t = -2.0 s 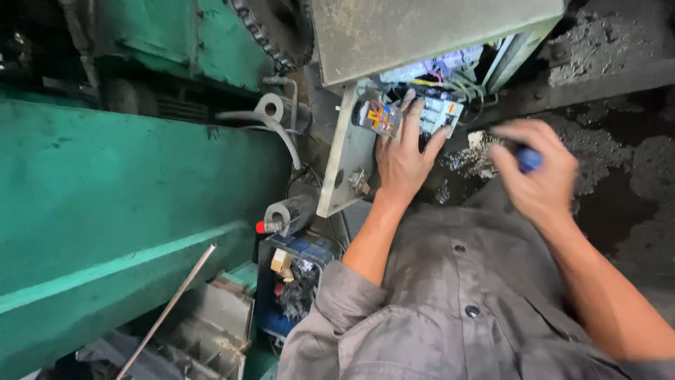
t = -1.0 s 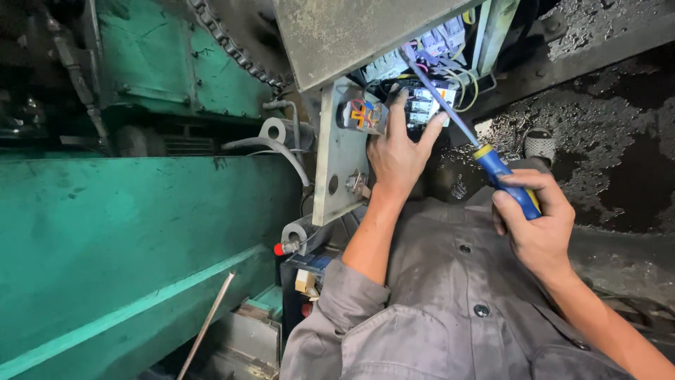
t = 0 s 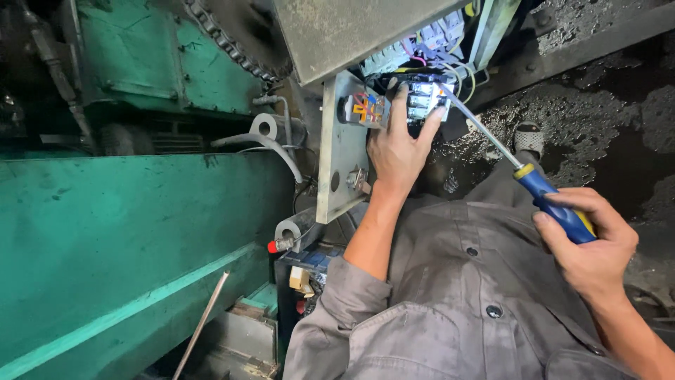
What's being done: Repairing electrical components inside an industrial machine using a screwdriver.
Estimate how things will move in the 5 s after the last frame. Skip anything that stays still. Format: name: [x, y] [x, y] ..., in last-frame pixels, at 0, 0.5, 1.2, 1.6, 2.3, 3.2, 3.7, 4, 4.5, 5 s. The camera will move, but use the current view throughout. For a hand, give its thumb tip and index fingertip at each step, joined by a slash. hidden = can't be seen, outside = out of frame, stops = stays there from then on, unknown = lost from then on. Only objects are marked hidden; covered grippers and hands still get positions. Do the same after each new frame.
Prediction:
blue and yellow screwdriver: [524, 172] [521, 170] [527, 162] [523, 143] [536, 125] [517, 126] [515, 124] [521, 129] [523, 124] [521, 130]
right hand: [540, 217]/[549, 204] [545, 212]/[554, 196] [553, 204]/[559, 191] [555, 181]/[562, 167] [584, 150]/[578, 123] [562, 166]/[556, 128] [563, 175]/[564, 122] [596, 148]/[591, 130] [578, 172]/[587, 107] [556, 164]/[554, 122]

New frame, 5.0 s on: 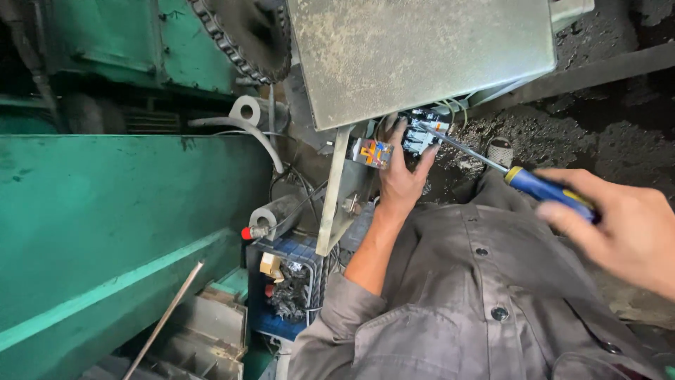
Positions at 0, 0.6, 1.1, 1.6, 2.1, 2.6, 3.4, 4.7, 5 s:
blue and yellow screwdriver: [513, 175] [514, 174] [516, 170] [517, 181] [513, 188] [511, 161] [507, 168] [429, 180] [429, 175]
grey control box door with switch: [340, 190] [340, 190] [340, 190] [340, 190] [340, 190] [340, 190] [340, 190] [337, 205] [337, 207]
left hand: [434, 148]/[402, 120] [435, 149]/[404, 121] [439, 154]/[411, 124] [449, 156]/[415, 121] [444, 162]/[410, 127] [449, 142]/[408, 113] [437, 139]/[403, 119] [408, 156]/[400, 128] [409, 156]/[400, 132]
right hand: [540, 211]/[541, 172] [544, 208]/[531, 159] [545, 196]/[542, 168] [534, 205]/[524, 175] [531, 213]/[524, 174] [548, 202]/[515, 159] [517, 189]/[512, 155] [431, 203]/[440, 173] [433, 199]/[440, 168]

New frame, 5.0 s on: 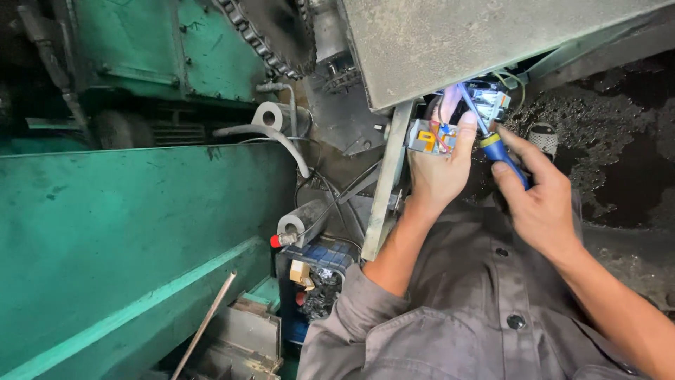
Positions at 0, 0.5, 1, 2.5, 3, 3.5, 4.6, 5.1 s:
left hand: [470, 116]/[457, 91] [475, 114]/[453, 90] [471, 115]/[450, 92] [475, 114]/[457, 89] [469, 112]/[450, 91] [478, 114]/[465, 107] [468, 116]/[463, 108] [459, 139]/[453, 126]
right hand: [496, 167]/[504, 131] [508, 161]/[494, 129] [508, 159]/[491, 142] [502, 159]/[498, 138] [481, 158]/[498, 151] [484, 178]/[491, 162] [528, 162]/[502, 157] [521, 163]/[498, 154]

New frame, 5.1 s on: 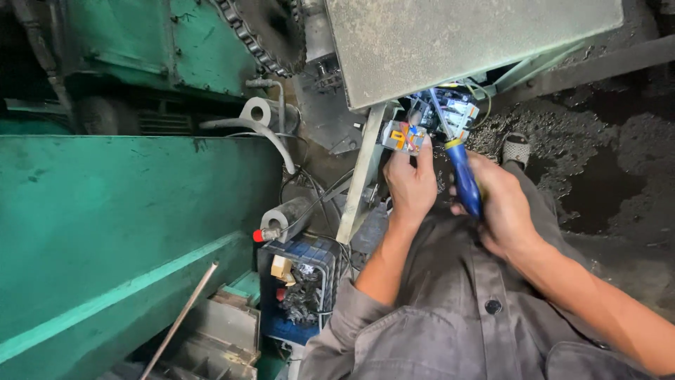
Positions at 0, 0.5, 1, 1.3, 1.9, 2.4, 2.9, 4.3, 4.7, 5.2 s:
blue and yellow screwdriver: [454, 145] [465, 136] [484, 110] [490, 115] [490, 144] [567, 182] [560, 188] [570, 176] [551, 165] [553, 191]
left hand: [425, 141]/[421, 130] [442, 107]/[428, 91] [471, 125]/[408, 110] [470, 124]/[411, 109] [430, 111]/[424, 102] [444, 73]/[446, 89] [440, 79]/[437, 102] [438, 68]/[432, 96] [439, 78]/[431, 109] [429, 68]/[428, 71]
right hand: [475, 164]/[459, 157] [484, 158]/[482, 139] [511, 131]/[513, 108] [515, 135]/[505, 116] [496, 167]/[494, 133] [560, 209]/[562, 174] [557, 216]/[558, 178] [566, 198]/[567, 165] [549, 188]/[549, 155] [548, 212]/[554, 183]

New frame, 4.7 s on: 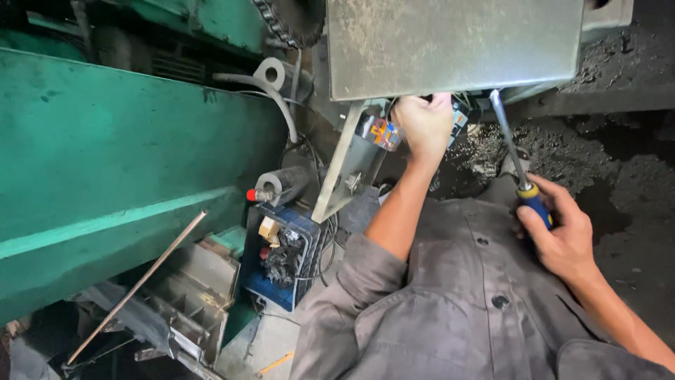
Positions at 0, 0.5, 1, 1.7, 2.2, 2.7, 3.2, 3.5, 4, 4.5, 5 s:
blue and yellow screwdriver: [528, 191] [524, 215] [527, 220] [450, 164] [441, 162] [424, 146] [481, 181] [492, 202] [508, 210] [514, 211] [524, 220]
grey control box door with switch: [346, 163] [346, 152] [357, 154] [359, 156] [354, 155] [354, 155] [354, 155] [356, 160] [349, 162] stops
left hand: [444, 85]/[431, 114] [439, 73]/[438, 76] [424, 68]/[431, 76] [440, 79]/[444, 79] [448, 84]/[452, 77] [455, 93]/[456, 77] [464, 79]/[462, 81] [462, 76]/[451, 70] [435, 77]/[438, 77] [453, 84]/[459, 93] [458, 70]/[464, 70]
right hand: [521, 212]/[529, 181] [515, 234]/[527, 209] [518, 239]/[531, 211] [452, 196]/[458, 161] [437, 193]/[447, 160] [424, 175]/[430, 147] [472, 207]/[487, 175] [485, 229]/[501, 196] [504, 240]/[519, 207] [508, 239]/[522, 205] [515, 246]/[532, 219]

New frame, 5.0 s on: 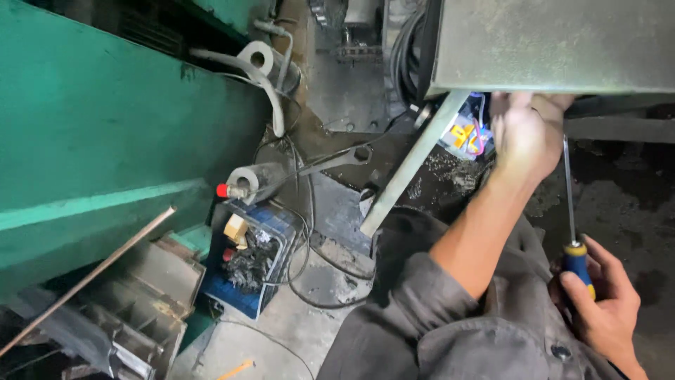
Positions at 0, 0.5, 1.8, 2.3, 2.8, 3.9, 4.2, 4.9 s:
blue and yellow screwdriver: [575, 249] [583, 266] [577, 276] [631, 190] [596, 171] [612, 150] [614, 149] [619, 198]
black and white contactor: [471, 114] [471, 114] [471, 114] [471, 114] [471, 114] [470, 128] [469, 126] [486, 124]
grey control box door with switch: [415, 164] [415, 164] [410, 161] [437, 147] stops
thin dark red wire: hidden hidden hidden hidden hidden [544, 124] [545, 120] [543, 106]
left hand: [534, 80]/[539, 81] [520, 81]/[521, 84] [518, 98]/[515, 89] [538, 147]/[547, 136] [544, 150]/[551, 140] [522, 128]/[444, 110] [514, 129]/[475, 103] [530, 127]/[490, 106]
right hand: [564, 276]/[582, 249] [573, 292]/[597, 258] [563, 300]/[590, 263] [572, 183]/[595, 170] [564, 161]/[582, 156] [568, 139]/[579, 137] [571, 139]/[580, 139] [579, 198]/[583, 184]

